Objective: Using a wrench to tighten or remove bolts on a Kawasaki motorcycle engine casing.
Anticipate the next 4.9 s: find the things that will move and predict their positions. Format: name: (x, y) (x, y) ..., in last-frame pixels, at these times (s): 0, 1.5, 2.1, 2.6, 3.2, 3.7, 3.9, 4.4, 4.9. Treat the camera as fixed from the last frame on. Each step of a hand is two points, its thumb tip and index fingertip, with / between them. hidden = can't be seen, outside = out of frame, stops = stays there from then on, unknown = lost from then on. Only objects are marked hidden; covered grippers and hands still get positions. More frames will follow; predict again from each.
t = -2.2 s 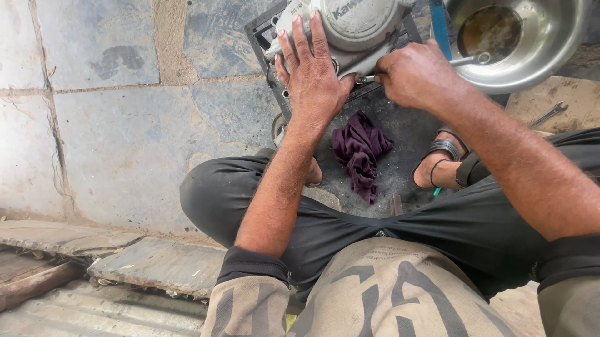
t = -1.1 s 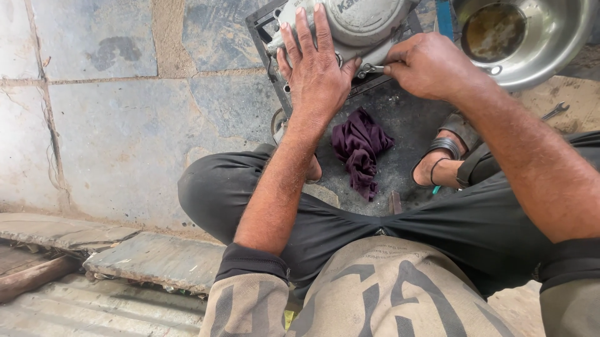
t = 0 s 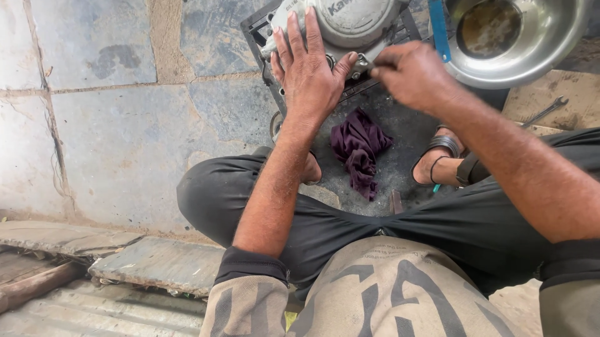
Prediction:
silver ring wrench: (417, 75) (352, 128) (418, 76) (419, 67) (416, 71) (370, 113) (415, 77) (419, 55) (354, 121)
left hand: (357, 59)/(310, 12) (358, 73)/(307, 13) (350, 58)/(310, 12) (353, 68)/(310, 13) (357, 73)/(308, 11) (355, 56)/(308, 11) (350, 52)/(308, 9) (352, 71)/(309, 11) (353, 63)/(306, 10)
right hand: (376, 77)/(374, 75) (347, 120)/(346, 118) (384, 77)/(393, 70) (386, 72)/(398, 62) (382, 77)/(398, 68) (363, 98)/(358, 100) (389, 78)/(388, 72) (384, 65)/(389, 60) (355, 96)/(349, 96)

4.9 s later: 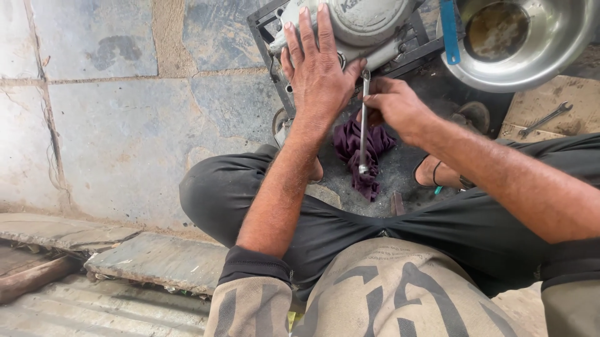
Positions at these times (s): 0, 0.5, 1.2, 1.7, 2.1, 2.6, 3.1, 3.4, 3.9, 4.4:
silver ring wrench: (364, 122) (427, 74) (431, 75) (433, 73) (436, 59) (431, 71) (373, 122) (434, 75) (385, 117) (418, 81)
left hand: (366, 63)/(322, 7) (363, 61)/(324, 11) (368, 74)/(324, 10) (369, 75)/(326, 13) (370, 74)/(324, 11) (364, 72)/(326, 12) (364, 61)/(321, 8) (350, 42)/(310, 5) (322, 51)/(293, 17) (292, 31)/(291, 40)
right hand: (366, 97)/(359, 97) (392, 77)/(395, 72) (396, 79)/(397, 71) (396, 80)/(401, 70) (400, 69)/(404, 62) (399, 73)/(399, 67) (373, 95)/(364, 99) (397, 75)/(398, 70) (380, 98)/(378, 100) (393, 78)/(394, 77)

